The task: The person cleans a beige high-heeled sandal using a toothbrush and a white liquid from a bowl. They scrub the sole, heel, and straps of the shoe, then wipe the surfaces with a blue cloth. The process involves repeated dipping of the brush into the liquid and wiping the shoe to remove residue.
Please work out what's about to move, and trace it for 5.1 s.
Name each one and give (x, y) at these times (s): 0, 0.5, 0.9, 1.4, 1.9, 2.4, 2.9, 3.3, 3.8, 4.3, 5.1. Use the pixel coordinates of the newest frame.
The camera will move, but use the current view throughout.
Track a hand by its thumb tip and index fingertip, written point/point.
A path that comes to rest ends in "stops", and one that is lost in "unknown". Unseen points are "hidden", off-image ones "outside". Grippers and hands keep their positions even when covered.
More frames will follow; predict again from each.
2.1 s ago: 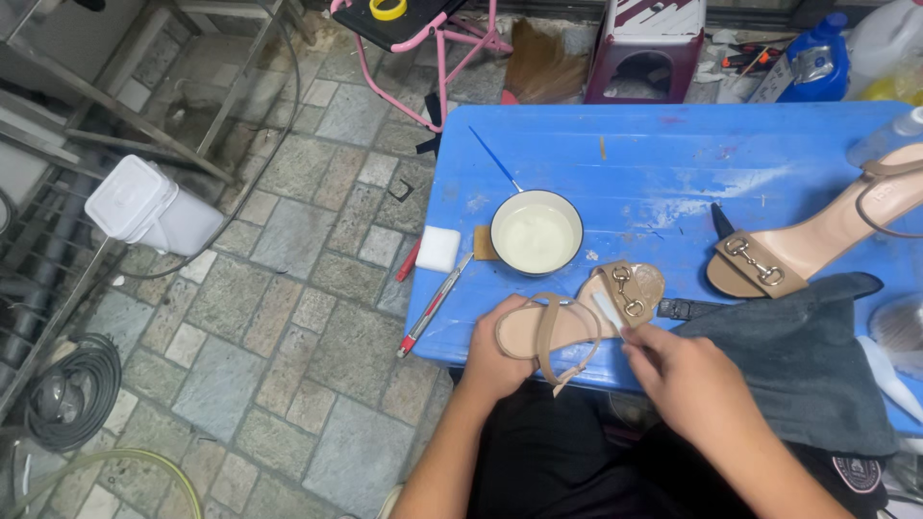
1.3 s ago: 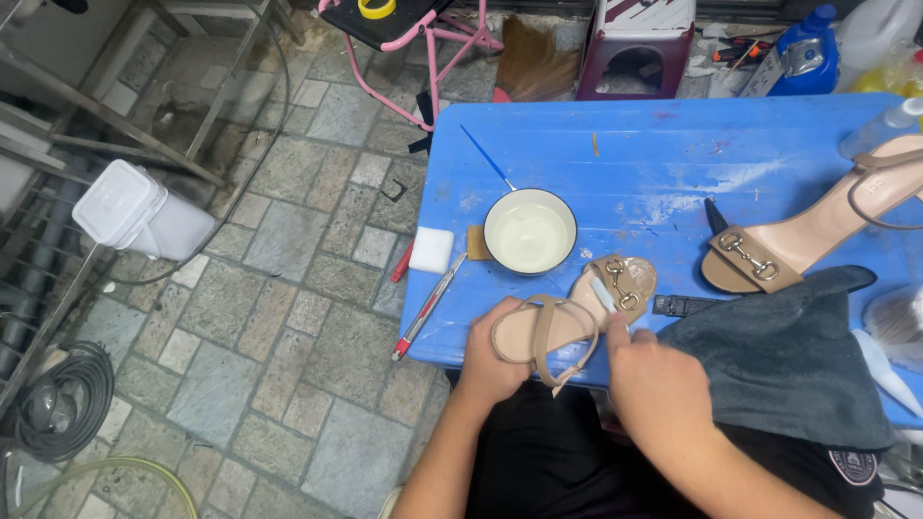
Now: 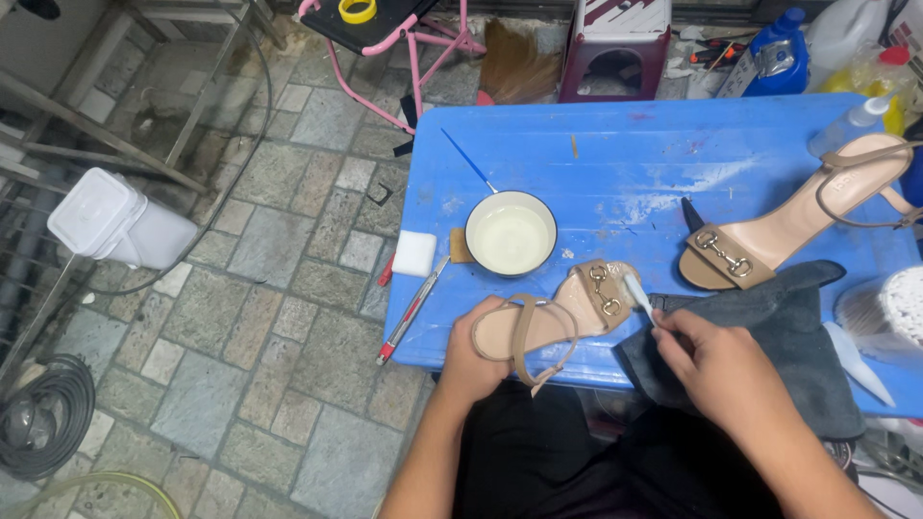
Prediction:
beige high-heeled sandal: (557, 319) (554, 316) (556, 319) (554, 327) (558, 340) (568, 332) (549, 327) (556, 326) (553, 316) (545, 317) (554, 325)
white toothbrush: (653, 319) (650, 307) (662, 303) (667, 297) (641, 343) (656, 305) (673, 275) (627, 303) (663, 302) (653, 301) (636, 294)
left hand: (534, 346)/(524, 311) (532, 346)/(523, 309) (527, 346)/(523, 311) (519, 353)/(512, 317) (522, 357)/(522, 321) (531, 357)/(527, 318) (514, 356)/(509, 316) (527, 348)/(520, 312) (526, 350)/(516, 312) (513, 349)/(508, 308) (520, 344)/(516, 317)
right hand: (656, 333)/(658, 317) (661, 323)/(663, 329) (683, 313)/(661, 305) (694, 309)/(671, 286) (661, 347)/(651, 330) (669, 305)/(680, 292) (683, 276)/(693, 273) (644, 308)/(657, 303) (665, 293)/(687, 286) (658, 300)/(672, 288) (642, 294)/(664, 289)

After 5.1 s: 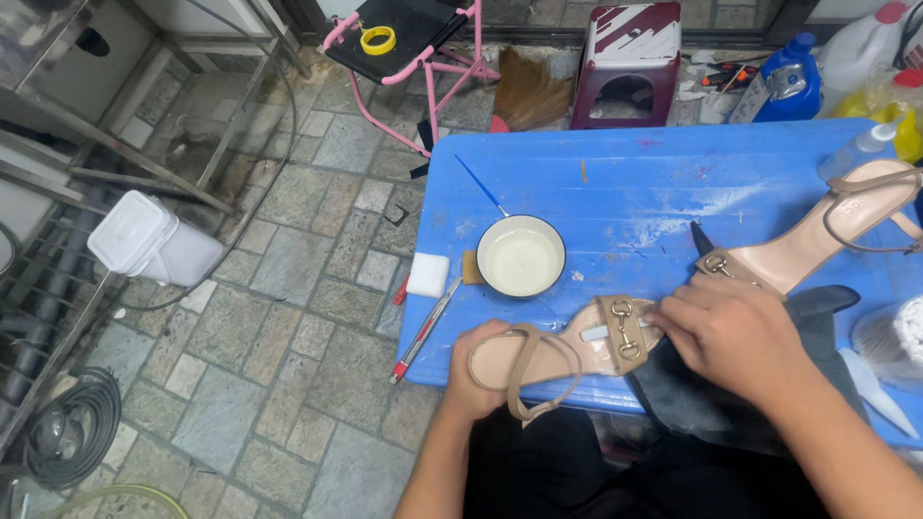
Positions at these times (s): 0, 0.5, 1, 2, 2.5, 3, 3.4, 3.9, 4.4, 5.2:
beige high-heeled sandal: (564, 350) (559, 347) (553, 346) (550, 342) (552, 341) (554, 341) (556, 337) (543, 337) (521, 371) (527, 380)
white toothbrush: (645, 321) (662, 308) (669, 318) (603, 359) (592, 377) (599, 385) (607, 371) (695, 301) (650, 296) (586, 279)
left hand: (530, 369)/(526, 342) (527, 378)/(517, 343) (521, 374)/(515, 343) (526, 370)/(513, 340) (530, 366)/(517, 339) (532, 368)/(520, 337) (533, 365)/(522, 334) (499, 342)/(501, 333) (479, 406)/(470, 371) (489, 409)/(481, 367)
right hand: (651, 321)/(673, 317) (674, 306)/(695, 308) (664, 313)/(688, 308) (622, 381)/(615, 362) (601, 394)/(597, 381) (608, 409)/(603, 388) (611, 404)/(610, 382) (703, 330)/(706, 306) (666, 325)/(664, 298) (608, 289)/(606, 264)

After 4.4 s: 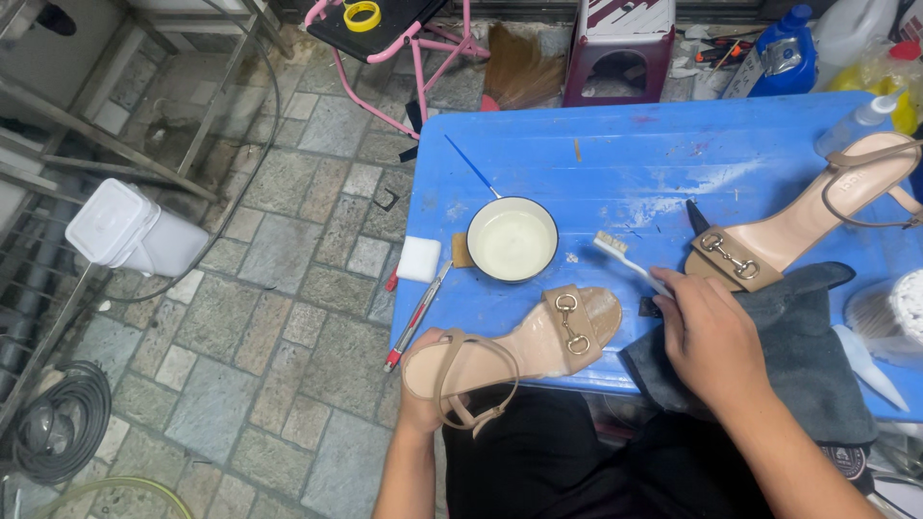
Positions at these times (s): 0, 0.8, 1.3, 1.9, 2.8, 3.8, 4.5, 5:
beige high-heeled sandal: (515, 350) (521, 359) (529, 347) (539, 356) (564, 370) (580, 352) (590, 348) (608, 367)
white toothbrush: (643, 272) (579, 257) stops
gray and blue cloth: (779, 355) (779, 355) (779, 355) (744, 357) (656, 349) (637, 331) (647, 348) (656, 364)
left hand: (473, 387)/(463, 352) (483, 389)/(475, 347) (494, 380)/(487, 338) (496, 381)/(490, 342) (536, 396)/(508, 345) (570, 379)/(552, 344) (582, 383)/(556, 366) (608, 426)/(586, 376)
right hand: (659, 301)/(657, 274) (601, 266)/(599, 241) (696, 340)/(693, 304) (784, 304)/(785, 302) (677, 352)/(674, 337) (628, 384)/(614, 334) (652, 381)/(651, 313) (621, 413)/(593, 342)

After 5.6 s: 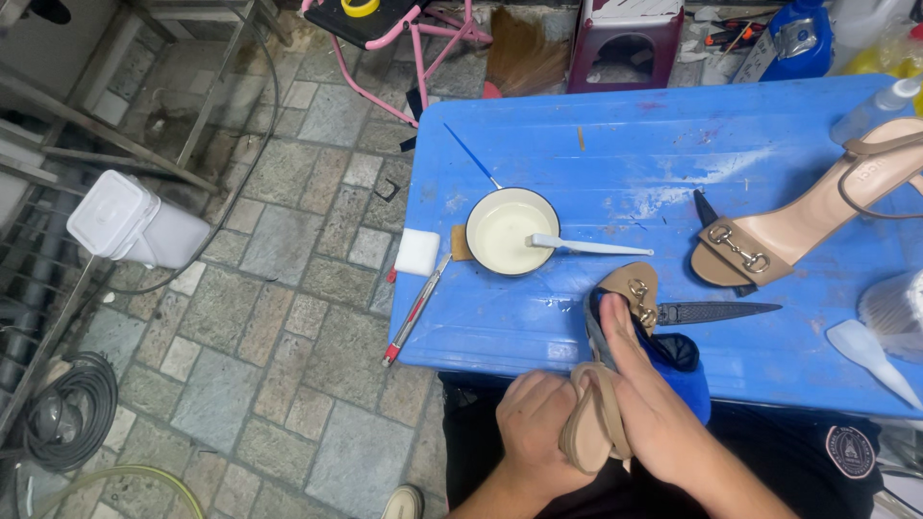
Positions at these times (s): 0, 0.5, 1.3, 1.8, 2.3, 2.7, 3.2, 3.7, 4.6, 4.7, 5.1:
beige high-heeled sandal: (604, 363) (612, 361) (586, 345) (600, 355) (592, 362) (589, 354) (573, 337) (598, 334) (606, 358) (605, 357) (614, 354)
gray and blue cloth: (668, 368) (676, 368) (663, 368) (674, 369) (676, 418) (782, 349) (743, 364) (642, 398) (778, 401) (753, 408) (671, 363)
left hand: (613, 413)/(586, 391) (617, 427)/(589, 407) (592, 392)/(564, 353) (607, 417)/(576, 373) (572, 418)/(539, 369) (545, 391)/(513, 342) (546, 378)/(521, 342) (587, 396)/(549, 368) (607, 426)/(568, 392) (607, 424)/(565, 389) (616, 417)/(577, 380)
right hand: (616, 376)/(611, 306) (611, 359)/(621, 292) (584, 374)/(587, 310) (600, 377)/(599, 308) (705, 375)/(668, 364) (879, 324)/(851, 274) (793, 357)/(793, 333) (624, 434)/(632, 385) (859, 374)/(835, 329) (833, 373)/(803, 338) (653, 390)/(644, 359)

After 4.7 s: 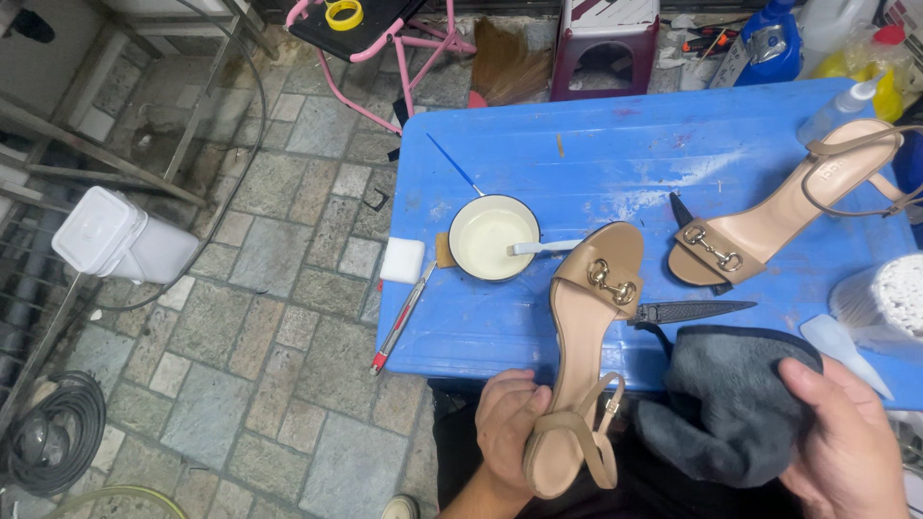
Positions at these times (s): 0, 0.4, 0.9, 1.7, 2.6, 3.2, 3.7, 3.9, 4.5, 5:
beige high-heeled sandal: (581, 356) (590, 354) (592, 353) (595, 353) (596, 353) (592, 351) (562, 345) (572, 344) (578, 338) (580, 335)
gray and blue cloth: (728, 404) (647, 361) (646, 356) (648, 362) (629, 345) (618, 334) (752, 350) (717, 362) (640, 334) (648, 331)
left hand: (585, 422)/(543, 389) (593, 415)/(554, 379) (598, 415)/(568, 372) (605, 409)/(567, 373) (602, 409)/(567, 384) (593, 411)/(552, 376) (534, 430)/(492, 377) (565, 421)/(510, 373) (577, 383)/(537, 360) (574, 380)/(549, 359)
right hand: (801, 367)/(774, 334) (630, 388)/(622, 358) (606, 412)/(608, 326) (623, 408)/(624, 321) (620, 376)/(622, 298) (613, 382)/(602, 304) (766, 354)/(759, 329) (711, 380)/(706, 322) (624, 386)/(602, 317) (633, 387)/(607, 319)

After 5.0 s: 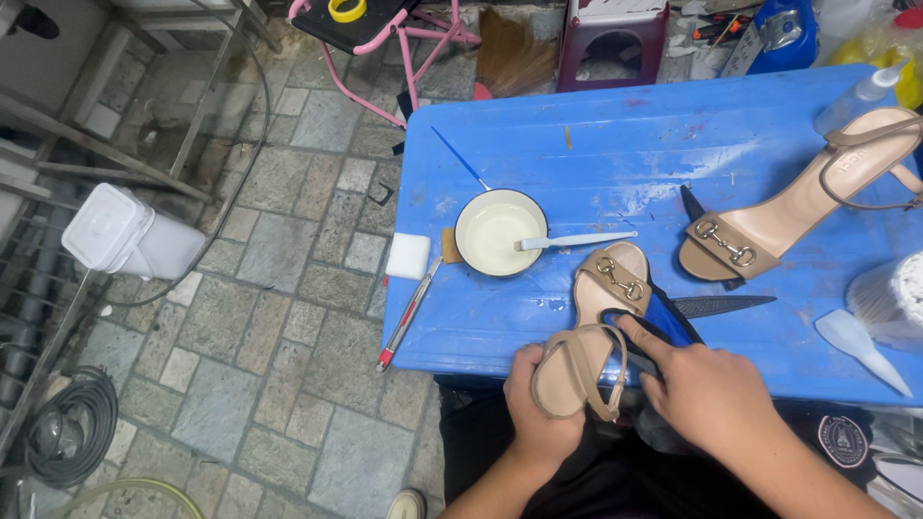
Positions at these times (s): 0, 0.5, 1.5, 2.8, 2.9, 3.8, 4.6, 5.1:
beige high-heeled sandal: (590, 330) (592, 327) (593, 365) (526, 387) (519, 383) (522, 368) (540, 363) (548, 360)
white toothbrush: (574, 239) (574, 239) (574, 239) (575, 242) (578, 240) (564, 231) (605, 323) (614, 320)
gray and blue cloth: (659, 326) (664, 325) (739, 313) stops
left hand: (584, 375)/(559, 354) (586, 372)/(560, 353) (530, 432)/(545, 378) (544, 416)/(542, 393) (535, 404)/(532, 382) (548, 387)/(540, 367) (560, 376)/(554, 365) (568, 379)/(556, 369)
right hand: (645, 382)/(617, 313) (652, 369)/(632, 305) (723, 325)/(780, 237) (580, 257)/(583, 220) (581, 248)/(585, 225) (583, 251)/(581, 234) (615, 354)/(622, 344) (615, 347)/(633, 344)

